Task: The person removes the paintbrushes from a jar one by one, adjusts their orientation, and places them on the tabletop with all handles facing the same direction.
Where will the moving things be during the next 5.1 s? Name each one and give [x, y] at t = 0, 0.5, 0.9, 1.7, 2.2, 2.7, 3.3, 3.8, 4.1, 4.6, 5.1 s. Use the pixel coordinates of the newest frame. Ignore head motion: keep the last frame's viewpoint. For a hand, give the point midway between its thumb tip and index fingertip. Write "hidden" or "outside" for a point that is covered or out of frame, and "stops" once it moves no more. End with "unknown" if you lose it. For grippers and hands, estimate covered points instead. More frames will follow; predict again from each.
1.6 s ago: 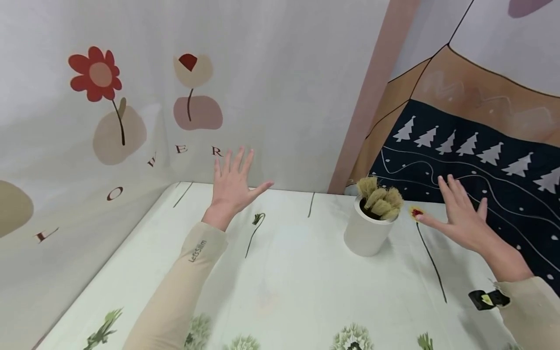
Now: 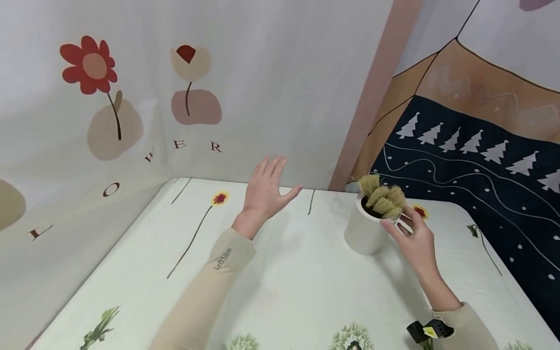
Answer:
orange-handled paintbrush: [368, 186] [368, 186] [368, 186] [370, 186] [368, 185] [344, 153] [297, 172] [289, 189] [289, 198] [297, 211] [298, 217]
left hand: [286, 172] [312, 175] [330, 178] [358, 183] [353, 164] [327, 130] [284, 143] [276, 163] [277, 175] [281, 195] [282, 197]

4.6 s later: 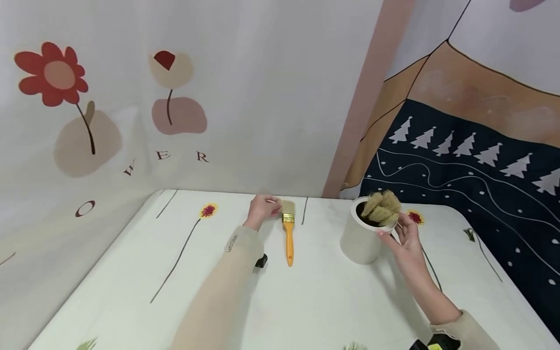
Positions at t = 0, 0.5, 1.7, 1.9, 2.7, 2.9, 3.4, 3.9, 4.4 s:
orange-handled paintbrush: hidden hidden hidden hidden [374, 204] [375, 203] [375, 202] [374, 201] [362, 189]
left hand: [273, 204] [274, 206] [325, 194] [341, 200] [362, 207] [364, 207] [362, 209] [360, 204] [342, 175]

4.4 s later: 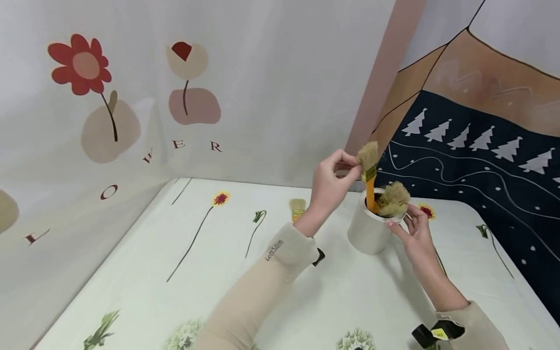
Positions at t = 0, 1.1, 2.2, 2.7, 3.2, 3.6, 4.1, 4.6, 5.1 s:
orange-handled paintbrush: [370, 179] [278, 210] [278, 225] stops
left hand: [352, 167] [260, 187] [263, 194] [286, 179] [324, 180] [359, 188] [377, 191] [378, 199] [377, 196]

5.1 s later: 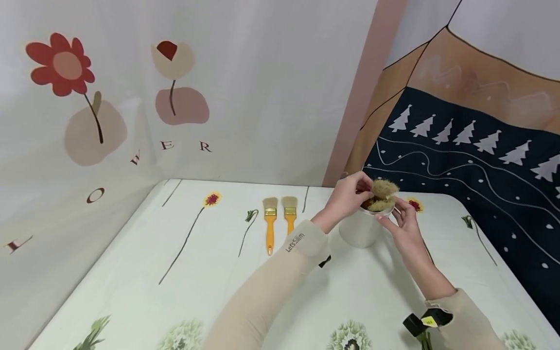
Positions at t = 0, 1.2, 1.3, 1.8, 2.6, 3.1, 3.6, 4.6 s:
orange-handled paintbrush: [383, 191] [329, 141] [322, 141] [287, 141] [261, 160] [254, 179] [252, 198] [251, 223]
left hand: [366, 191] [313, 129] [305, 128] [269, 130] [243, 145] [238, 162] [237, 180] [238, 208]

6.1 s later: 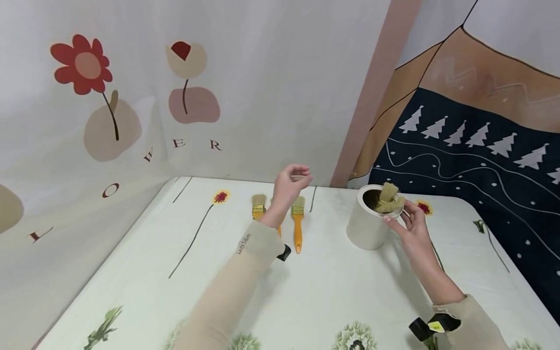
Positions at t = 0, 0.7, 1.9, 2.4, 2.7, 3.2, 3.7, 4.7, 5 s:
narrow orange-handled paintbrush: hidden hidden [387, 205] [375, 192] [366, 177] [336, 172] [289, 174] [248, 196] [244, 203]
left hand: [303, 173] [347, 185] [377, 206] [364, 178] [351, 160] [322, 151] [272, 148] [226, 171] [225, 180]

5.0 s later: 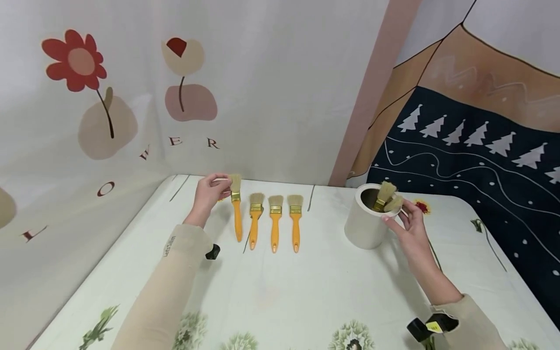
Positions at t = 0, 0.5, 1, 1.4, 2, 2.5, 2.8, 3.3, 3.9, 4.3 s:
narrow orange-handled paintbrush: [237, 206] [240, 216] stops
left hand: [222, 179] [226, 193] [228, 196] [226, 194] [229, 183] [245, 175] [260, 171] [298, 172] [350, 181] [376, 191]

